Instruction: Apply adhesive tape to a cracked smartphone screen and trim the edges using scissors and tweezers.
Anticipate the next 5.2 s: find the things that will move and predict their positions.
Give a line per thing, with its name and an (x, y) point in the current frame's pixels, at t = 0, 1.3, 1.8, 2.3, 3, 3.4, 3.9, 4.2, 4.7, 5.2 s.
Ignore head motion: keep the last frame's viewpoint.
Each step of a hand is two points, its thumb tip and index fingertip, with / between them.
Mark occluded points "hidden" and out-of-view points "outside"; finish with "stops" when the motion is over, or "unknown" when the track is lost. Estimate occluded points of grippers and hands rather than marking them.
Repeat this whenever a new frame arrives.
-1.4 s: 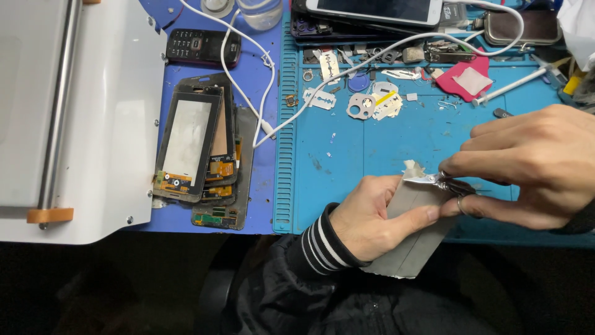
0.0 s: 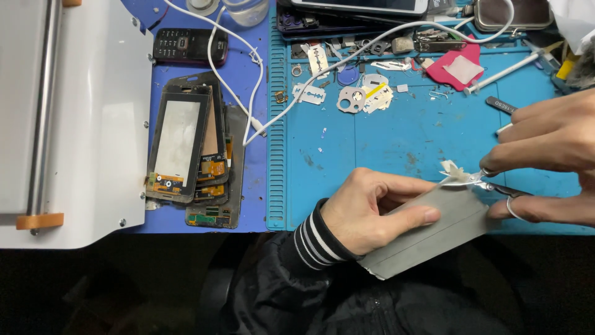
tape-covered phone screen: (428, 231) (436, 234) (436, 230) (438, 233) (437, 233) (439, 233) (440, 233) (439, 220) (414, 180) (433, 171)
small metal scissors: (483, 182) (488, 193) (501, 186) (494, 189) (491, 187) (493, 185) (491, 187) (526, 153) (499, 162) (477, 197)
crumpled tape scrap: (453, 171) (462, 185) (464, 181) (467, 184) (466, 181) (467, 177) (466, 176) (504, 137) (465, 145) (448, 189)
left hand: (436, 214)/(446, 196) (441, 222)/(456, 204) (440, 219)/(453, 193) (442, 219)/(453, 189) (443, 217)/(451, 194) (444, 218)/(452, 203) (444, 219)/(452, 203) (437, 199)/(440, 185) (415, 181)/(368, 97) (462, 196)/(469, 184)
right hand: (492, 214)/(489, 177) (497, 221)/(494, 184) (515, 219)/(499, 180) (507, 221)/(490, 180) (511, 212)/(493, 181) (511, 204)/(493, 176) (505, 217)/(489, 177) (525, 199)/(513, 145) (479, 185)/(481, 146) (453, 189)/(465, 184)

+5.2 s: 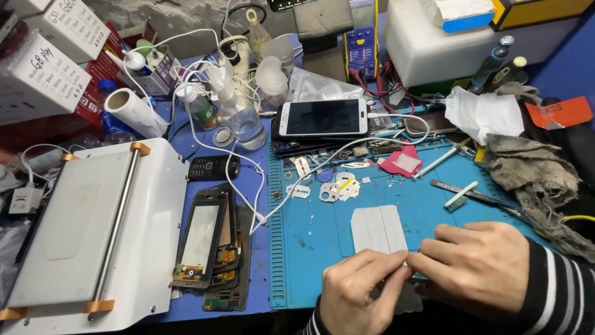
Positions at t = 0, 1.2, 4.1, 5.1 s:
tape-covered phone screen: (383, 247) (383, 247) (383, 247) (384, 278)
small metal scissors: (414, 264) (457, 237) stops
left hand: (408, 266)/(408, 256) (439, 327)/(466, 309) (343, 239)/(345, 221) (336, 257)/(336, 243)
right hand: (416, 266)/(426, 260) (452, 325)/(454, 332) outside (422, 305)/(399, 286)

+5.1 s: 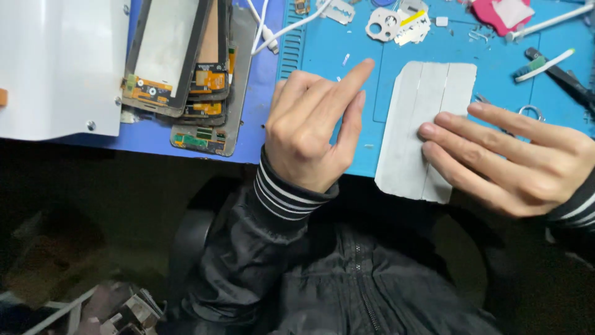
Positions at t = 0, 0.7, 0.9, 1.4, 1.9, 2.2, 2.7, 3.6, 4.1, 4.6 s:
tape-covered phone screen: (425, 131) outside (536, 84) (481, 95) (459, 90) (468, 93) (466, 96) (472, 92) (473, 88) (470, 92)
small metal scissors: (525, 114) (525, 114) (525, 114) (501, 93) (490, 111) (510, 113) (490, 104) (486, 105) stops
left hand: (357, 89)/(368, 64) (463, 79)/(464, 68) (435, 51)/(431, 64) (428, 42)/(439, 45) (430, 64)/(402, 57) (438, 71)/(412, 61) (443, 89)/(413, 72) stops
right hand: (448, 175)/(426, 148) (489, 140)/(457, 84) (510, 164)/(501, 127) (529, 113)/(521, 82) (509, 125)/(507, 106) (499, 131)/(513, 104) (458, 136)/(496, 104) (455, 142)/(494, 107) (461, 141)/(487, 113) (459, 141)/(484, 116)

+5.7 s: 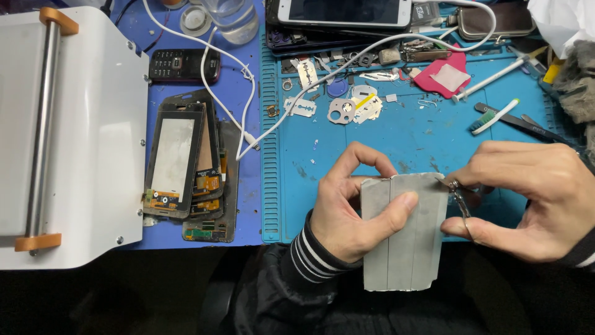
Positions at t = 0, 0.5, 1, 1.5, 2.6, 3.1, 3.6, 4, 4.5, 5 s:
tape-covered phone screen: (403, 232) (403, 228) (402, 229) (396, 225) (401, 227) (394, 207) (415, 206) (416, 209) (416, 211) (437, 210)
small metal scissors: (456, 191) (452, 186) (458, 186) (479, 163) (460, 183) (485, 159) (445, 180) (460, 173) (551, 141) (551, 141)
left hand: (413, 199)/(389, 180) (413, 195)/(388, 179) (413, 195)/(389, 177) (400, 183)/(378, 166) (410, 187)/(391, 169) (387, 159)/(382, 145) (429, 180)/(418, 170) (415, 171)/(414, 172) (428, 183)/(418, 184) (404, 175)/(412, 182)
right hand: (446, 228)/(447, 185) (434, 221)/(454, 186) (449, 213)/(459, 191) (477, 184)/(466, 149) (456, 214)/(454, 184) (474, 181)/(466, 144) (482, 175)/(458, 154) (500, 176)/(470, 141) (490, 184)/(506, 130) (441, 200)/(442, 140)

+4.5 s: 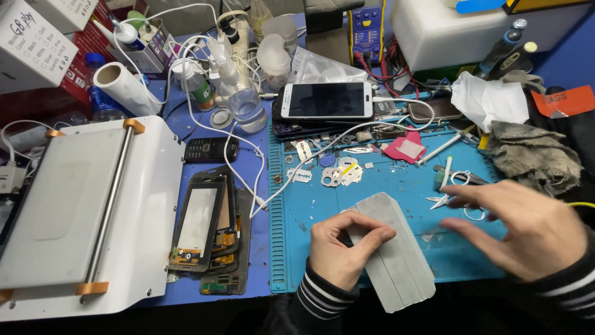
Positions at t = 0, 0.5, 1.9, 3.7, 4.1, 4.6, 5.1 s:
tape-covered phone screen: (389, 252) (413, 256) (370, 250) (385, 273) (384, 272) (377, 268) (397, 288)
dirty grey rag: (537, 158) (537, 158) (537, 158) (594, 126) (584, 123) stops
left hand: (394, 229)/(387, 230) (366, 218)/(375, 225) (373, 222)/(371, 218) (392, 247)/(388, 240) (392, 248)/(388, 238) (385, 244)/(381, 235) (412, 269)/(405, 266)
right hand: (446, 229)/(445, 187) (414, 246)/(406, 198) (436, 243)/(425, 211) outside (526, 165)/(542, 149) outside (555, 209)/(559, 208)

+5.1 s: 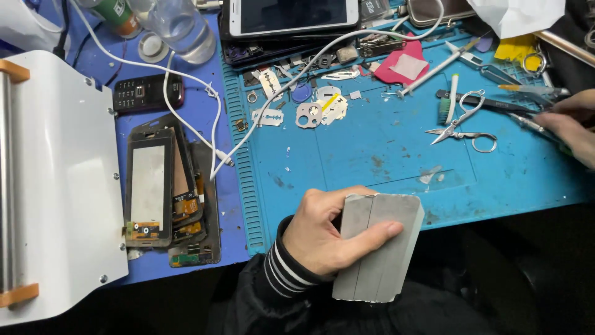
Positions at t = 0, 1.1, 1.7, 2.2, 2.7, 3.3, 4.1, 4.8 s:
tape-covered phone screen: (377, 248) (360, 221) (355, 223) (334, 230) (335, 235) (339, 246) (340, 250) (341, 253)
metal scalpel: hidden (491, 166) (461, 192) (403, 162) (391, 162) (387, 172) (400, 176) (422, 170)
left hand: (396, 226)/(386, 219) (364, 190)/(358, 189) (359, 189)/(354, 163) (335, 182)/(339, 163) (342, 190)/(351, 171) (345, 175)/(350, 180) (352, 181)/(358, 187) (354, 183)/(359, 189)
right hand: (538, 114)/(542, 112) (497, 151)/(499, 144) (457, 179)/(465, 174) (408, 150)/(403, 148) (398, 147)/(394, 152) (398, 150)/(384, 164) (415, 151)/(404, 159) (433, 144)/(414, 159)

